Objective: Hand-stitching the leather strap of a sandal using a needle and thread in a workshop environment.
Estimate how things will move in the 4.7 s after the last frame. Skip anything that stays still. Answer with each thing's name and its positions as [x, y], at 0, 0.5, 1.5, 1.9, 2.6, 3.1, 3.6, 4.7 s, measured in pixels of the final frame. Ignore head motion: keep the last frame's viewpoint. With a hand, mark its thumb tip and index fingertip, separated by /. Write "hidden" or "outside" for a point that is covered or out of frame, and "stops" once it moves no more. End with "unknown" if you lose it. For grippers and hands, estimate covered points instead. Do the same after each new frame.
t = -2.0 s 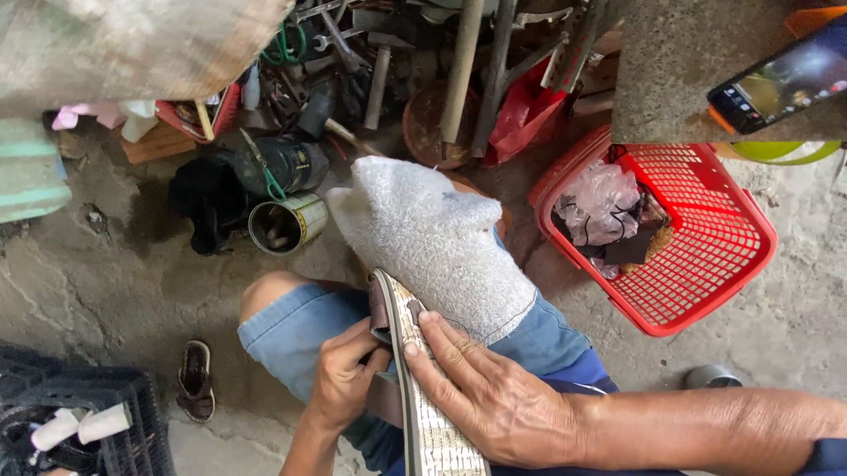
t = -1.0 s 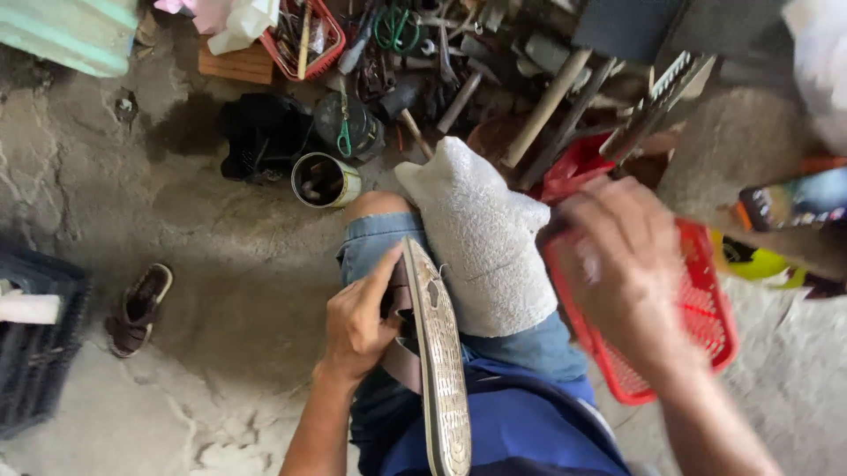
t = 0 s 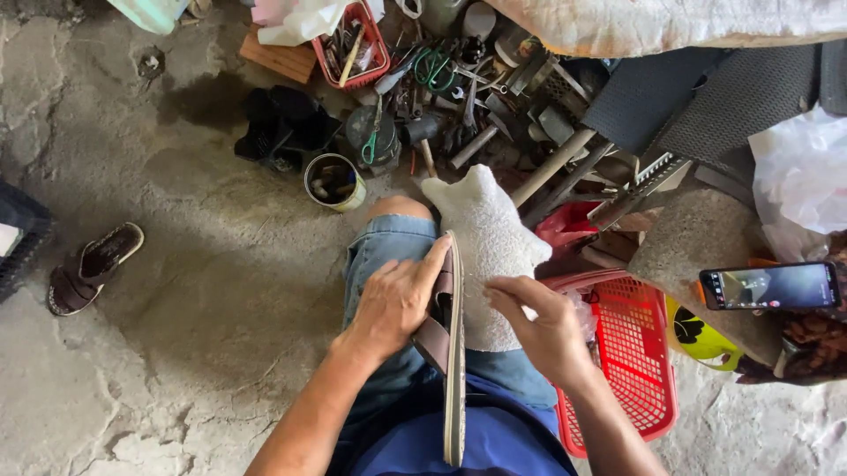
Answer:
brown leather strap sandal: [447, 344] [453, 332] [465, 333] [460, 335] [461, 332] [459, 346] [462, 340] [487, 330]
metal stitching awl needle: hidden hidden hidden hidden [389, 297] [403, 294] [414, 286] [436, 307]
left hand: [419, 283]/[448, 236] [422, 288]/[447, 232] [445, 281]/[431, 237] [443, 285]/[419, 257] [403, 298]/[373, 310] [411, 296]/[385, 301] [434, 281]/[431, 271] [449, 309]/[444, 277]
right hand: [489, 295]/[483, 284] [488, 290]/[481, 244] [480, 293]/[437, 228] [467, 279]/[441, 247] [505, 318]/[486, 319] [434, 294]/[430, 266] [441, 277]/[439, 271] [499, 305]/[500, 297]

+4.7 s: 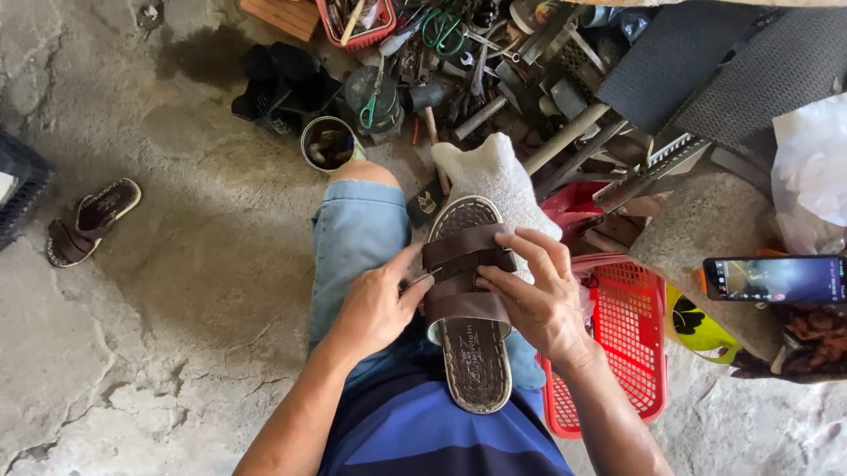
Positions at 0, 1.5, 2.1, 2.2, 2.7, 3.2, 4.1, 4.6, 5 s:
brown leather strap sandal: [468, 304] [450, 291] [459, 302] [446, 302] [446, 313] [454, 311] [462, 306] [507, 301] [506, 296]
metal stitching awl needle: [418, 278] [401, 320] [323, 307] [336, 301] [379, 283] hidden hidden [475, 282] [479, 266]
dark sewing thread: [457, 271] [439, 284] [405, 291] [488, 275] [475, 285] hidden hidden [493, 243] [494, 244]
left hand: [431, 281]/[429, 248] [434, 320]/[434, 332] [357, 311]/[364, 336] [370, 291]/[367, 316] [394, 282]/[380, 292] [414, 288]/[428, 273] [324, 261]/[327, 219] [443, 318]/[461, 289] [454, 302]/[471, 272]
right hand: [482, 280]/[484, 271] [394, 434]/[388, 393] [477, 356]/[485, 295] [456, 358]/[462, 296] [467, 295]/[475, 303] [613, 302]/[610, 270] [476, 340]/[474, 303] [487, 349]/[501, 305] [498, 337]/[516, 298]

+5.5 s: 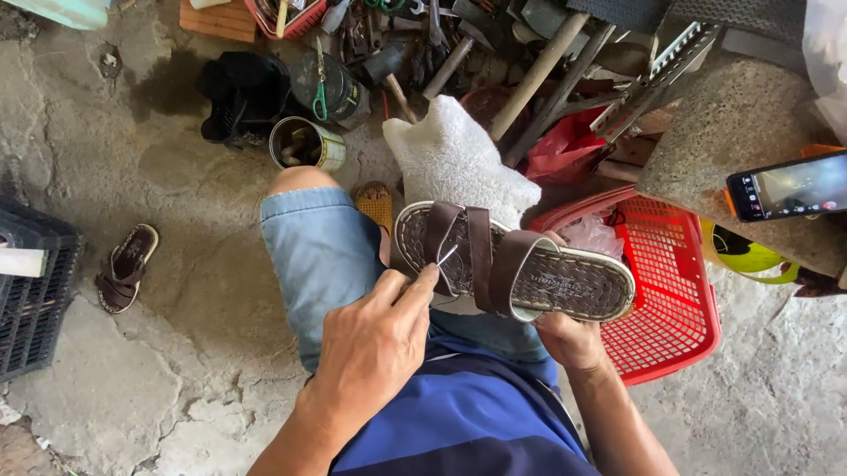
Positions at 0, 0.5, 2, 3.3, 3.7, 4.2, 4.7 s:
brown leather strap sandal: [511, 264] [515, 263] [411, 316] [410, 322] [404, 325] [392, 328] [410, 326]
dark sewing thread: [449, 234] [450, 234] [491, 277] [491, 277] [491, 277] hidden hidden
left hand: [422, 300]/[436, 267] [425, 298]/[436, 265] [388, 267]/[397, 276] [401, 265]/[415, 279] [389, 270]/[385, 284] [354, 288]/[364, 277] [366, 274]/[376, 284]
right hand: [522, 319]/[543, 244] [539, 317]/[555, 242] [455, 331]/[438, 282] [435, 334]/[433, 282] [431, 330]/[420, 288] [468, 325]/[479, 274] [431, 274]/[431, 269]

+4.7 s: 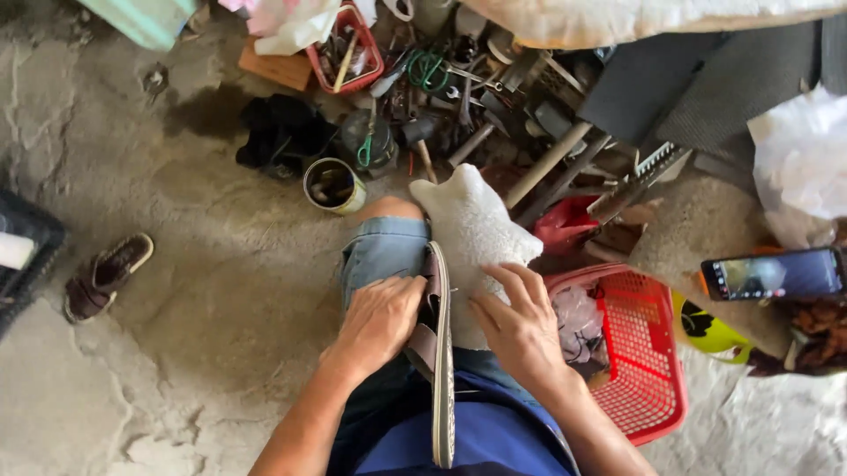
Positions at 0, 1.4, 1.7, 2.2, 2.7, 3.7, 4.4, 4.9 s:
brown leather strap sandal: [437, 352] [450, 336] [452, 335] [451, 336] [451, 335] [454, 337] [442, 335] [450, 346]
left hand: [412, 294]/[417, 305] [423, 288]/[415, 295] [420, 292]/[411, 294] [424, 290]/[420, 297] [426, 289]/[419, 297] [405, 327]/[362, 338] [393, 281]/[377, 327] [396, 287]/[378, 320]
right hand: [473, 300]/[475, 294] [477, 290]/[446, 244] [477, 288]/[445, 243] [477, 288]/[445, 246] [479, 283]/[446, 250] [478, 284]/[448, 251] [482, 281]/[469, 258] [421, 287]/[411, 267]

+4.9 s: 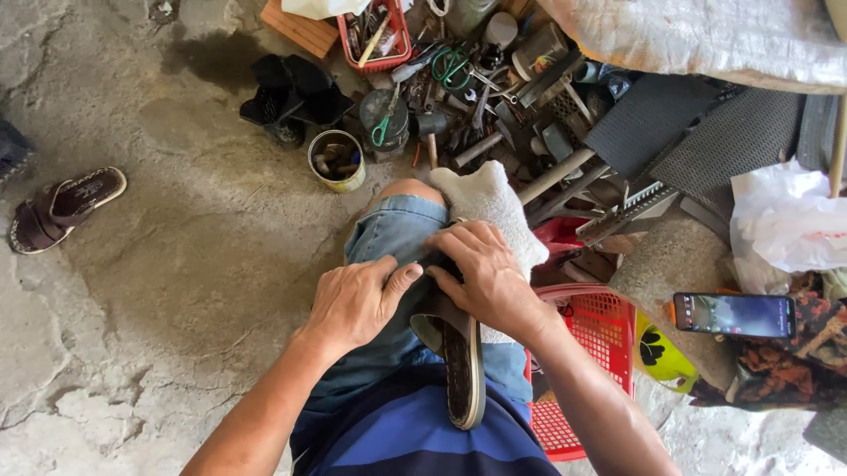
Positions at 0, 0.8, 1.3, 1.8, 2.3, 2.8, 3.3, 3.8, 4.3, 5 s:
brown leather strap sandal: [454, 331] [462, 329] [466, 330] [467, 316] [469, 317] [474, 318] [476, 321] [457, 313] [451, 321] [454, 328]
metal stitching awl needle: hidden hidden hidden [442, 300] [450, 273] [465, 307] [414, 285] [346, 256] [386, 273] [429, 291]
dark sewing thread: hidden hidden [441, 254] [414, 273] [463, 273] [449, 272] [435, 271] [420, 271] [445, 261] hidden
left hand: [413, 264]/[384, 295] [408, 245]/[398, 289] [437, 256]/[439, 254] [450, 302]/[438, 320] [453, 276]/[456, 263] [444, 299]/[465, 270] [462, 285]/[462, 284] [376, 262]/[375, 290] [406, 265]/[403, 278] [431, 290]/[431, 293]
right hand: [433, 270]/[427, 248] [443, 250]/[446, 247] [447, 254]/[450, 246] [481, 278]/[489, 254] [493, 295]/[501, 278] [496, 296]/[506, 277] [495, 295]/[508, 275] [481, 291]/[477, 323] [475, 328]/[480, 340] [510, 277]/[497, 283]

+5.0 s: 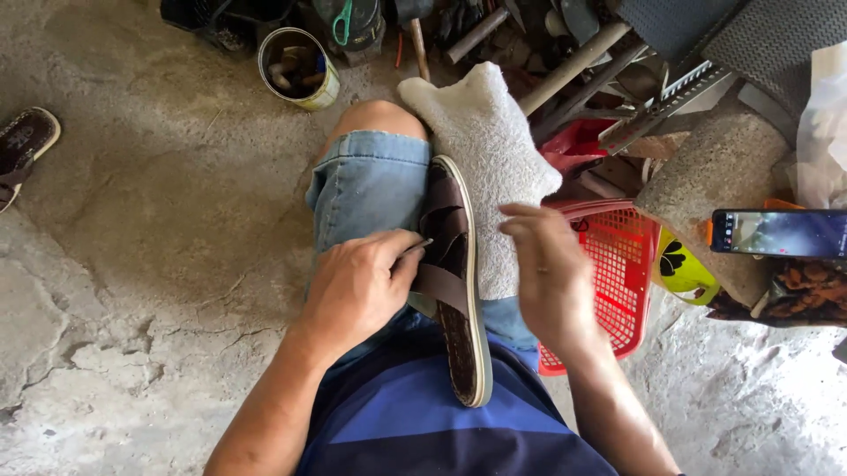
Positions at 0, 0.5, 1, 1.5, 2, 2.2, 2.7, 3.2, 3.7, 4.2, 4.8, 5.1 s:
brown leather strap sandal: [453, 280] [459, 280] [448, 274] [510, 282] [513, 285] [521, 277] [510, 268] [509, 269] [510, 274] [441, 305] [438, 288] [438, 288]
metal stitching awl needle: [418, 246] [433, 244] [437, 241] [442, 238] [484, 256] [493, 255] [506, 247] [506, 242] [502, 238] hidden hidden hidden
left hand: [421, 246]/[421, 248] [436, 245]/[447, 238] [330, 214]/[347, 203] [408, 285]/[421, 245] [459, 298]/[467, 261] [462, 295]/[480, 263] [477, 293]/[493, 253] [480, 288]/[495, 251] [472, 287]/[499, 248] [417, 267]/[433, 239] [418, 238]/[437, 227] [431, 238]/[443, 225]
right hand: [519, 227]/[502, 234] [544, 326]/[575, 359] [481, 315]/[472, 312] [502, 342]/[576, 296] [504, 345]/[588, 301] [534, 348]/[591, 289] [532, 336]/[576, 275] [536, 335]/[576, 274] [530, 329]/[561, 264] [465, 352]/[489, 278] [489, 321]/[480, 261] [486, 312]/[480, 256]

